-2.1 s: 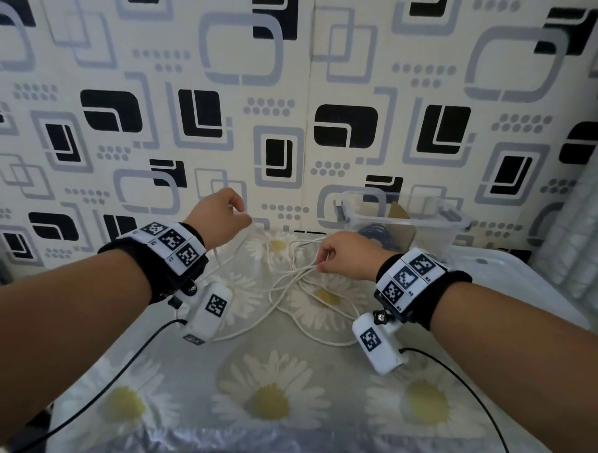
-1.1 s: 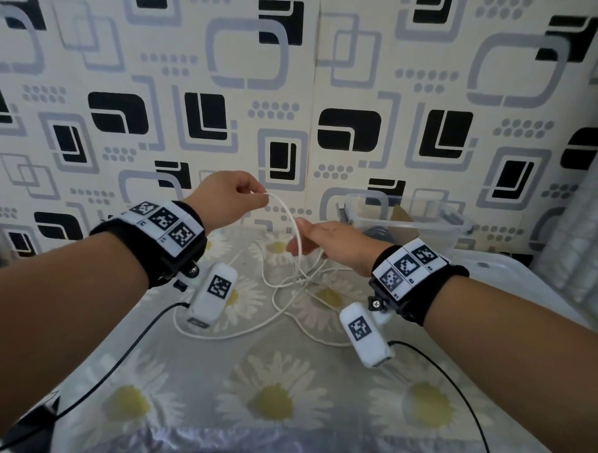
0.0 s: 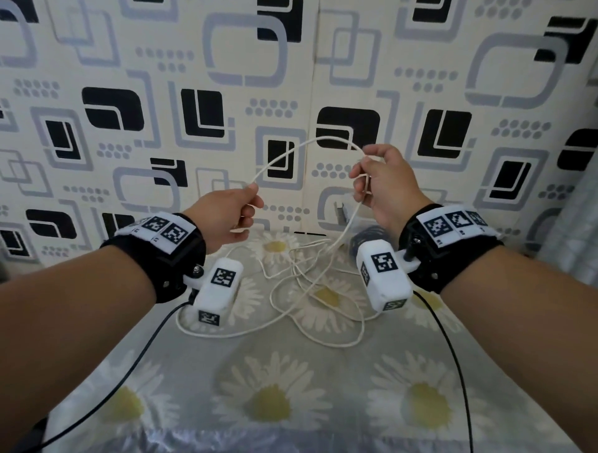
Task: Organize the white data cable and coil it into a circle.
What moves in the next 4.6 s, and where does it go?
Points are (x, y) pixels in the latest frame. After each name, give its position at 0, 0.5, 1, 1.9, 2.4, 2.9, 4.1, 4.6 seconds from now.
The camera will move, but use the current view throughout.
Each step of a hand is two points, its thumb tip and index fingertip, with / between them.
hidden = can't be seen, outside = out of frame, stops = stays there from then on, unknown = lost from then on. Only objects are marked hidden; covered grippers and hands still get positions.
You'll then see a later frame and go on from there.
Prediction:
white data cable: (305, 271) (299, 277) (293, 287) (303, 279) (291, 276) (296, 274) (297, 283) (300, 276)
left hand: (257, 183)/(261, 205) (252, 191)/(265, 204) (268, 204)/(286, 211) (291, 210)/(289, 232) (246, 175)/(247, 197) (250, 199)/(249, 215) (277, 219)/(291, 218) (288, 229)/(290, 239)
right hand: (364, 163)/(361, 148) (318, 238)/(311, 234) (288, 260)/(276, 261) (306, 207)/(311, 210) (307, 251)/(304, 262) (309, 238)/(298, 231) (287, 243)/(282, 247) (291, 229)/(293, 221)

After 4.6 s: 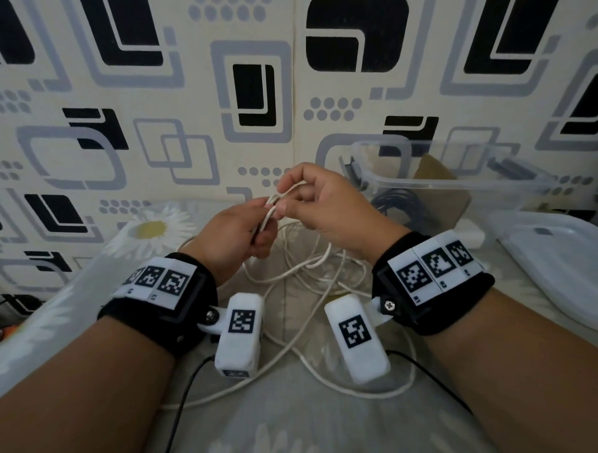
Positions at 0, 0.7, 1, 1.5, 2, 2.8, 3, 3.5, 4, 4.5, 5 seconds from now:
white data cable: (297, 276) (291, 271) (286, 266) (276, 267) (278, 259) (274, 275) (277, 272) (272, 269) (270, 271) (282, 268) (286, 267)
left hand: (273, 204)/(277, 220) (255, 182)/(262, 212) (222, 168)/(230, 191) (199, 165)/(206, 182) (193, 167)/(198, 184) (189, 169)/(200, 162) (195, 164)/(205, 159) (202, 168)/(201, 177) (184, 172)/(190, 173) (239, 179)/(250, 193) (274, 199)/(277, 217)
right hand: (277, 205)/(278, 192) (284, 164)/(296, 177) (267, 218)/(282, 208) (273, 246)/(265, 222) (303, 186)/(303, 174) (282, 254)/(254, 239) (295, 228)/(270, 218) (287, 237)/(265, 230) (279, 257)/(256, 243) (268, 237)/(276, 225) (273, 226)/(301, 216)

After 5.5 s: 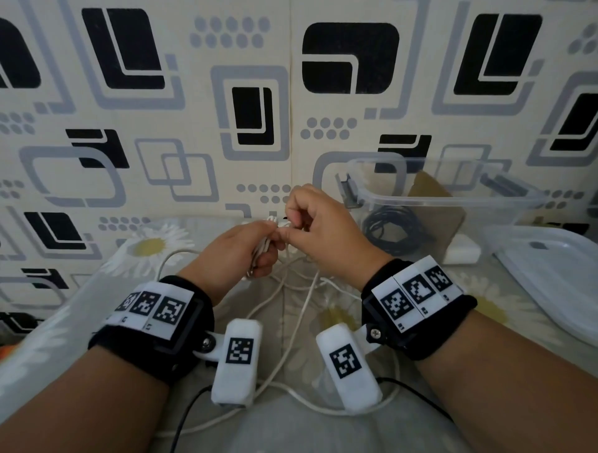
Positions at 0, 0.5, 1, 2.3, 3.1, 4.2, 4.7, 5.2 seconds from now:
white data cable: (283, 283) (284, 284) (259, 278) (261, 280) (262, 281) (263, 287) stops
left hand: (273, 218)/(283, 248) (265, 202)/(258, 238) (185, 172)/(197, 206) (209, 176)/(208, 215) (210, 176)/(211, 208) (162, 186)/(162, 197) (182, 187)/(178, 201) (195, 192)/(184, 197)
right hand: (278, 233)/(298, 224) (283, 206)/(275, 224) (275, 272)/(273, 258) (291, 232)/(279, 217) (299, 193)/(292, 210) (276, 264)/(265, 254) (268, 265)/(256, 261) (275, 269)/(257, 270)

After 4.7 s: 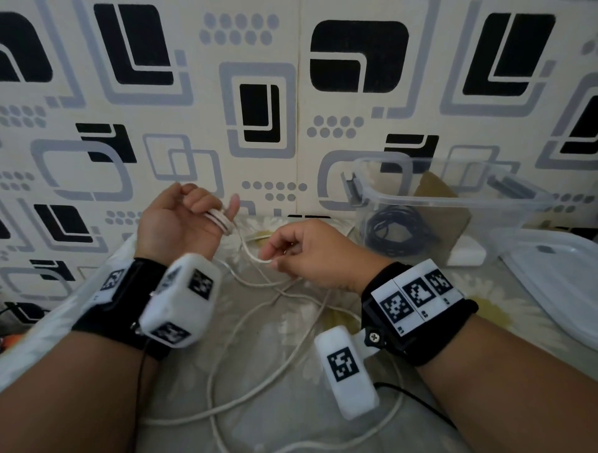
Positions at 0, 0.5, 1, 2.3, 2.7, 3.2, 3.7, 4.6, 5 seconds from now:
white data cable: (266, 283) (264, 283) (263, 281) (294, 290) (291, 285) (263, 273) (270, 262) (267, 257) (265, 248)
left hand: (188, 183)/(184, 196) (201, 187)/(190, 192) (192, 179)/(190, 189) (283, 201)/(279, 251) (282, 214)/(263, 249) (199, 162)/(209, 199) (141, 171)/(164, 190) (209, 168)/(208, 203) (204, 164)/(193, 197)
right hand: (271, 262)/(260, 257) (278, 265)/(261, 267) (278, 272)/(262, 269) (284, 225)/(294, 219) (286, 206)/(302, 208) (265, 271)/(255, 248) (294, 251)/(292, 253) (288, 194)/(283, 213) (290, 201)/(293, 215)

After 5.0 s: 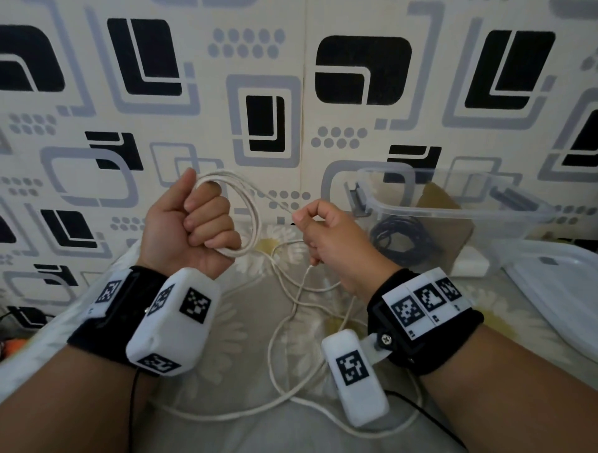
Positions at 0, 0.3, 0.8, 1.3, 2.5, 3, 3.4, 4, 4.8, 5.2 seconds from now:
white data cable: (269, 257) (258, 251) (246, 251) (252, 246) (270, 257) (274, 255) (274, 259) (259, 254) (265, 252) (270, 250)
left hand: (211, 174)/(200, 206) (156, 172)/(155, 195) (148, 173)/(151, 188) (194, 170)/(181, 199) (244, 202)/(251, 224) (291, 247)/(274, 249) (275, 233)/(253, 242) (204, 174)/(214, 206) (254, 204)/(247, 228) (253, 190)/(244, 235)
right hand: (294, 211)/(296, 224) (275, 262)/(270, 247) (267, 270)/(243, 265) (287, 234)/(295, 265) (273, 252)/(258, 244) (278, 250)/(291, 237) (277, 240)/(281, 257) (265, 286)/(265, 291) (304, 193)/(287, 196) (311, 205)/(307, 214)

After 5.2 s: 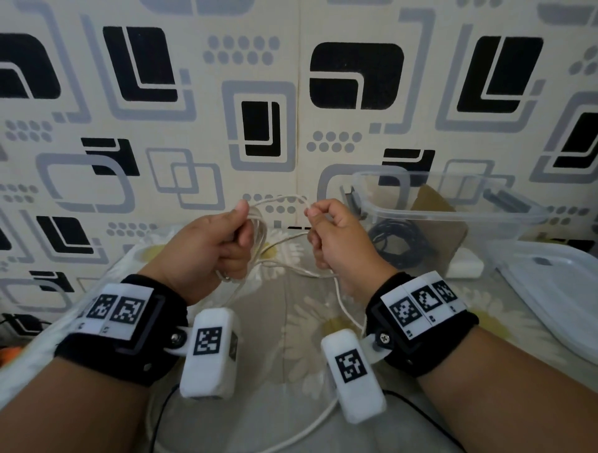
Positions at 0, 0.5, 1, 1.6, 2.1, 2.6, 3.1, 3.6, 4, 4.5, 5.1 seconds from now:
white data cable: (266, 254) (259, 252) (243, 247) (231, 243) (228, 256) (234, 266) (258, 252) (254, 248) (255, 252) (245, 250) (243, 255)
left hand: (249, 195)/(240, 240) (216, 180)/(212, 221) (186, 172)/(185, 210) (145, 172)/(149, 206) (145, 183)/(151, 199) (216, 190)/(234, 209) (257, 224)/(261, 251) (279, 246)/(264, 256) (249, 223)/(253, 241) (197, 199)/(208, 207) (181, 183)/(188, 194)
right hand: (307, 209)/(303, 218) (304, 221)/(300, 213) (280, 256)/(276, 247) (280, 276)/(281, 265) (269, 293)/(245, 282) (268, 284)/(248, 279) (271, 251)/(280, 239) (277, 247)/(287, 234) (290, 242)/(289, 214) (295, 248)/(306, 258) (306, 275)/(307, 264)

